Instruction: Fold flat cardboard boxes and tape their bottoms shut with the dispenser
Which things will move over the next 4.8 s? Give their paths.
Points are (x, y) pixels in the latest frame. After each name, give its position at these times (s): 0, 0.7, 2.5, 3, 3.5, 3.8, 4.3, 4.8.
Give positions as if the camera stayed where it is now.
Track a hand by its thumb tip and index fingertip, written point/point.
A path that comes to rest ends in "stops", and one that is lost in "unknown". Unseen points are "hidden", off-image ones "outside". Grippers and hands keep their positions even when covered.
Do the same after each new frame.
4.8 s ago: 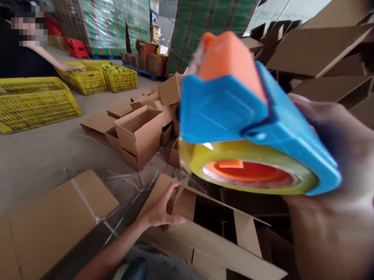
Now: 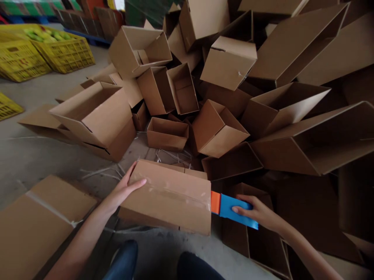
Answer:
blue and orange tape dispenser: (233, 208) (233, 208) (265, 215) (246, 214) (233, 211) (227, 209) (205, 185) (199, 178)
brown cardboard box: (168, 197) (169, 197) (166, 195) (167, 195) (169, 196) (171, 196) (171, 221) (172, 214)
left hand: (146, 176)/(138, 161) (147, 177)/(145, 170) (148, 178)/(145, 173) unknown
right hand: (233, 209)/(239, 210) (240, 213)/(245, 213) (281, 216)/(265, 210) (251, 217)/(258, 218) unknown

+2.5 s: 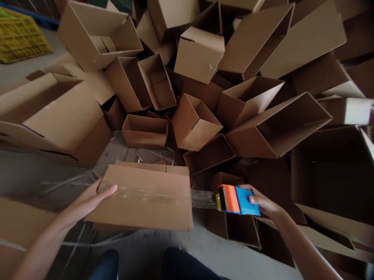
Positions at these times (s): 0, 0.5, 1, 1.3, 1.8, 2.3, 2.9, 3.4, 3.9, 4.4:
blue and orange tape dispenser: (237, 200) (221, 202) (210, 201) (205, 201) (185, 180) (178, 173) stops
brown cardboard box: (143, 198) (144, 198) (146, 198) (147, 199) (148, 225) (150, 217) (154, 208) (156, 212) stops
right hand: (248, 199)/(237, 195) (224, 205)/(231, 204) unknown

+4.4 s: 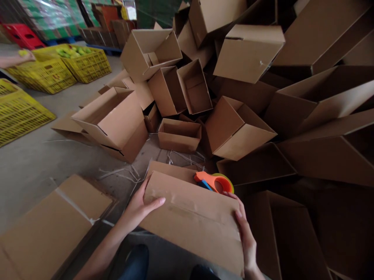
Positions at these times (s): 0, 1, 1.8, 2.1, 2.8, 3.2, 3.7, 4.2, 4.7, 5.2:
brown cardboard box: (193, 220) (192, 217) (190, 218) (188, 219) (188, 218) (189, 213) (191, 212) (190, 213) (189, 212) (185, 210)
left hand: (165, 196)/(158, 174) (162, 192)/(157, 174) (165, 197)/(156, 175) (165, 199)/(157, 179) (167, 198)/(157, 179) (169, 199)/(151, 159) (173, 197)/(153, 161) unknown

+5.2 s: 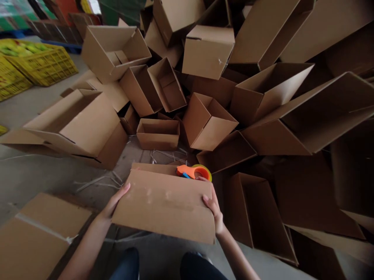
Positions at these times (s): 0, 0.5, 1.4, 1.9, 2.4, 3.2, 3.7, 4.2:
brown cardboard box: (165, 205) (166, 206) (167, 206) (167, 208) (161, 214) (149, 223) (150, 229) hidden
left hand: (134, 185)/(141, 182) (132, 185)/(141, 181) (135, 182)/(143, 180) (132, 177)/(144, 176) (109, 184)/(124, 180) (104, 198)/(117, 193) (116, 190)/(128, 189) (130, 188)/(143, 186)

